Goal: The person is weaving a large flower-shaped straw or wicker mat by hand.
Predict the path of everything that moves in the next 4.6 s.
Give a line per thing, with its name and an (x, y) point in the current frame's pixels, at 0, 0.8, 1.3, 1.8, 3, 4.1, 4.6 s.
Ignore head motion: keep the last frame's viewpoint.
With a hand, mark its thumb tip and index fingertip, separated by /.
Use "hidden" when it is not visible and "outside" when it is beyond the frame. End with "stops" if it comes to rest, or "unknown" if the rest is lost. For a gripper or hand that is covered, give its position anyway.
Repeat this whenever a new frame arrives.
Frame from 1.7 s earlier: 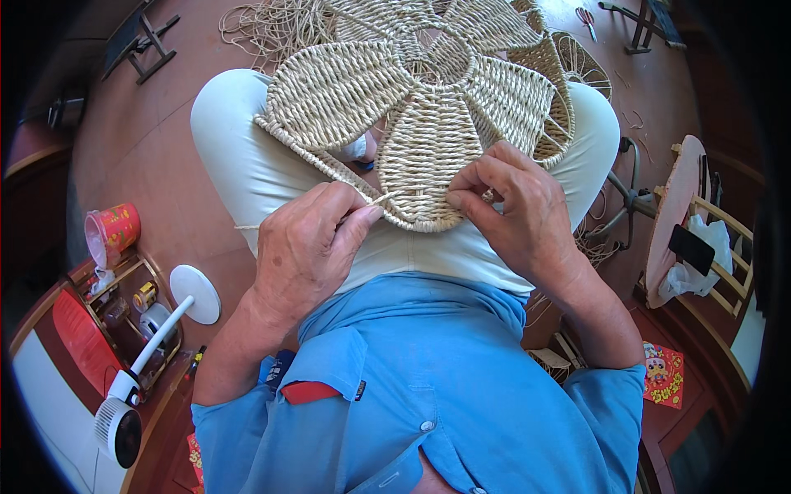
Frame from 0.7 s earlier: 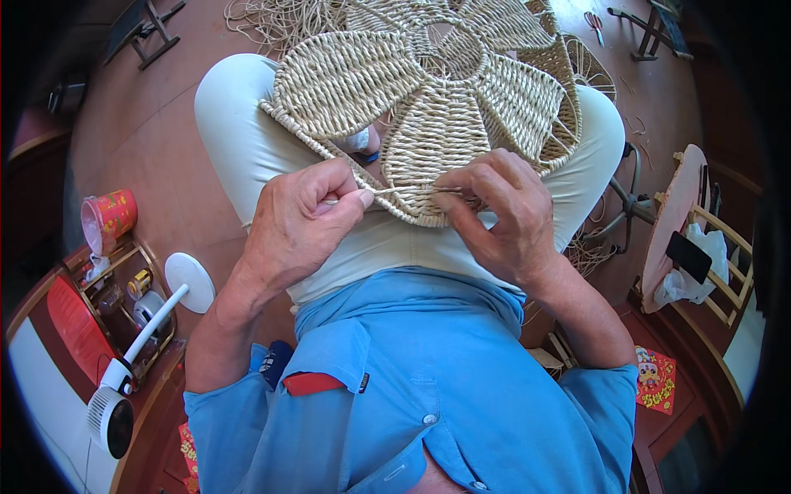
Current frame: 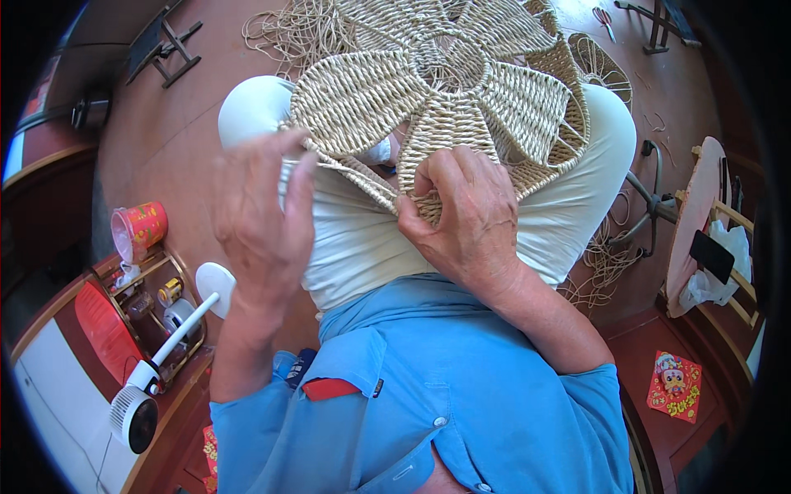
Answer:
large flower-shaped woven straw basket: (442, 89) (442, 90) (441, 88) (437, 85) (438, 85) (441, 77) (437, 67)
strand of straw cord: (331, 164) (321, 162) (310, 157) (312, 159) stops
left hand: (317, 171)/(312, 144) (363, 206)/(391, 135) (391, 189)/(411, 170) (386, 194)/(415, 162) (393, 191)/(415, 143) (413, 137)/(419, 170) (417, 154)/(426, 158)
right hand: (413, 199)/(430, 187) (409, 197)/(424, 187) (414, 203)/(427, 198) (427, 217)/(428, 199) (428, 215)/(434, 200) (438, 209)/(436, 197) (427, 200)/(424, 184)

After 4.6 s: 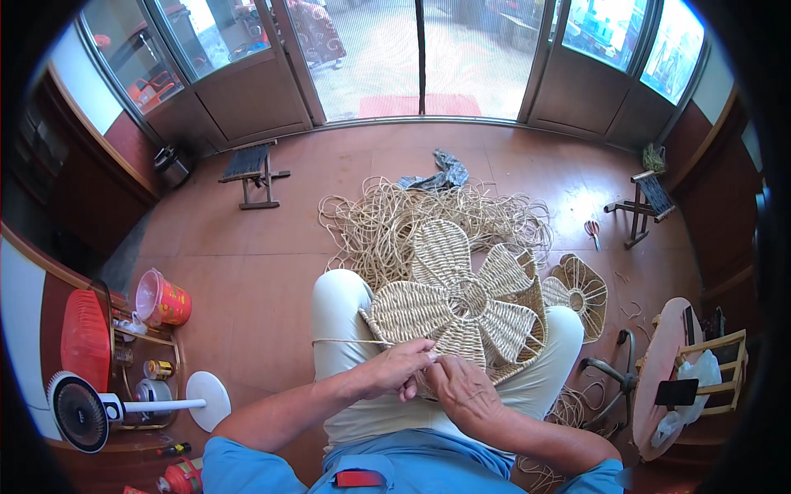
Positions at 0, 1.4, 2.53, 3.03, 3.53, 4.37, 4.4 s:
strand of straw cord: (371, 342) (315, 323) (415, 388) hidden hidden hidden hidden
left hand: (436, 353)/(439, 358) (299, 285)/(306, 300) (410, 389)/(417, 350) (420, 372)/(424, 357) (418, 373)/(428, 346) (422, 370)/(440, 349) (423, 369)/(441, 349)
right hand: (436, 383)/(436, 372) (424, 375)/(437, 368) (448, 389)/(458, 386) (439, 393)/(446, 384) (439, 392)/(443, 378) stops

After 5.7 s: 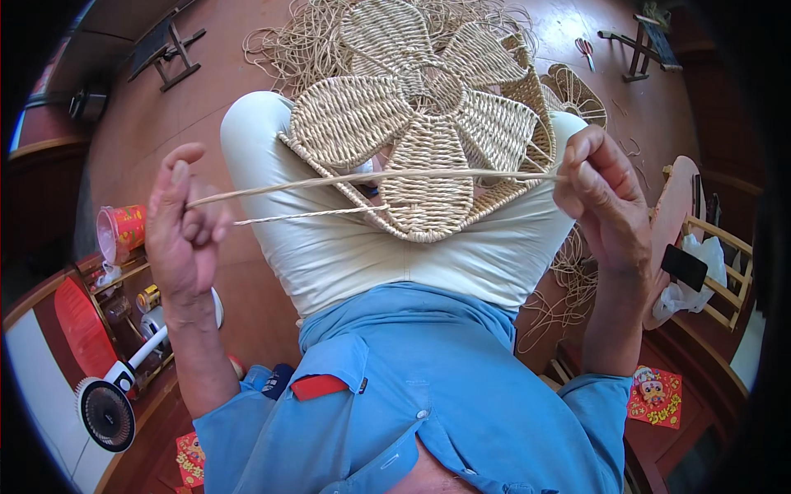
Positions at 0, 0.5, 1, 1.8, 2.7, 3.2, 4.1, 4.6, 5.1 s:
strand of straw cord: (272, 189) (401, 233) (354, 315) (361, 313) (363, 304) (363, 298) (349, 302) (369, 299) (372, 303)
left hand: (179, 165)/(205, 143) (401, 230)/(412, 160) (342, 212)/(349, 199) (350, 228)/(352, 224) (352, 234)/(367, 228) (352, 228)/(377, 215) (396, 229)/(417, 212) (402, 230)/(413, 209) (406, 218)/(410, 207)
right hand: (582, 165)/(566, 155) (411, 212)/(415, 202) (463, 226)/(461, 213) (437, 237)/(434, 217) (438, 236)/(436, 219) (443, 238)/(430, 214) (467, 224)/(468, 185) (460, 218)/(450, 172) (445, 220)/(430, 202)

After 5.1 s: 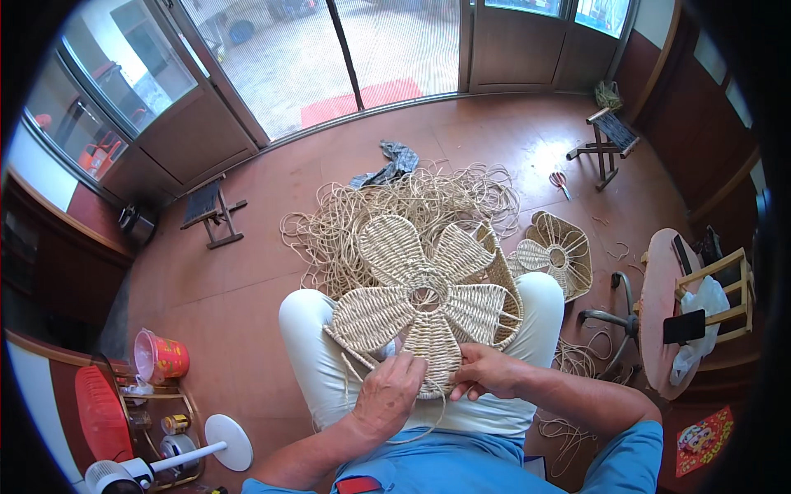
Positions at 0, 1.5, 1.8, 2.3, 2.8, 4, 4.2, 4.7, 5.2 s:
strand of straw cord: (395, 441) (403, 434) (392, 435) (392, 436) (392, 438) (361, 377) (356, 373) (376, 403) (402, 437)

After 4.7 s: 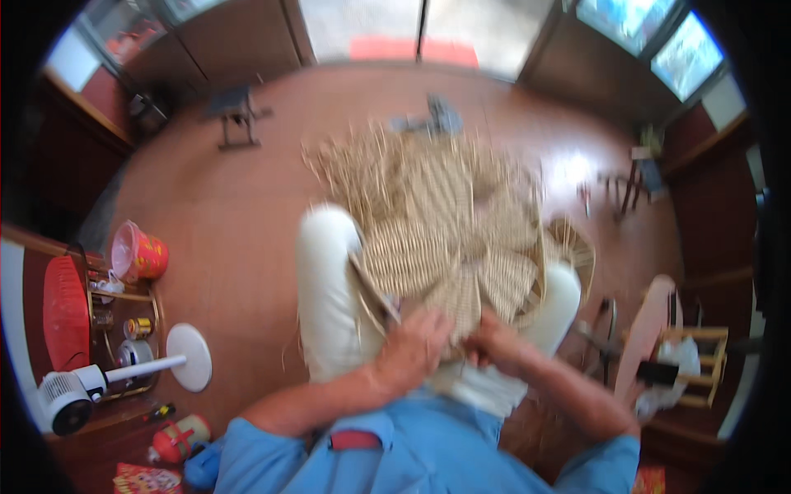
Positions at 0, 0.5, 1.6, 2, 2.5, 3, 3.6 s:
strand of straw cord: (382, 355) (403, 397) (399, 394) (390, 390) (392, 391) (396, 396) (402, 402)
left hand: (438, 339)/(441, 331) (438, 335)/(443, 329) (453, 338)/(456, 331) (468, 335)/(466, 327) (471, 339)/(465, 332) (465, 337)/(464, 328) (475, 311)/(474, 305)
right hand: (462, 333)/(460, 323) (467, 338)/(458, 328) (462, 335)/(463, 327) (467, 328)/(463, 324) (469, 327)/(462, 322) (467, 342)/(464, 323) (478, 328)/(467, 333)

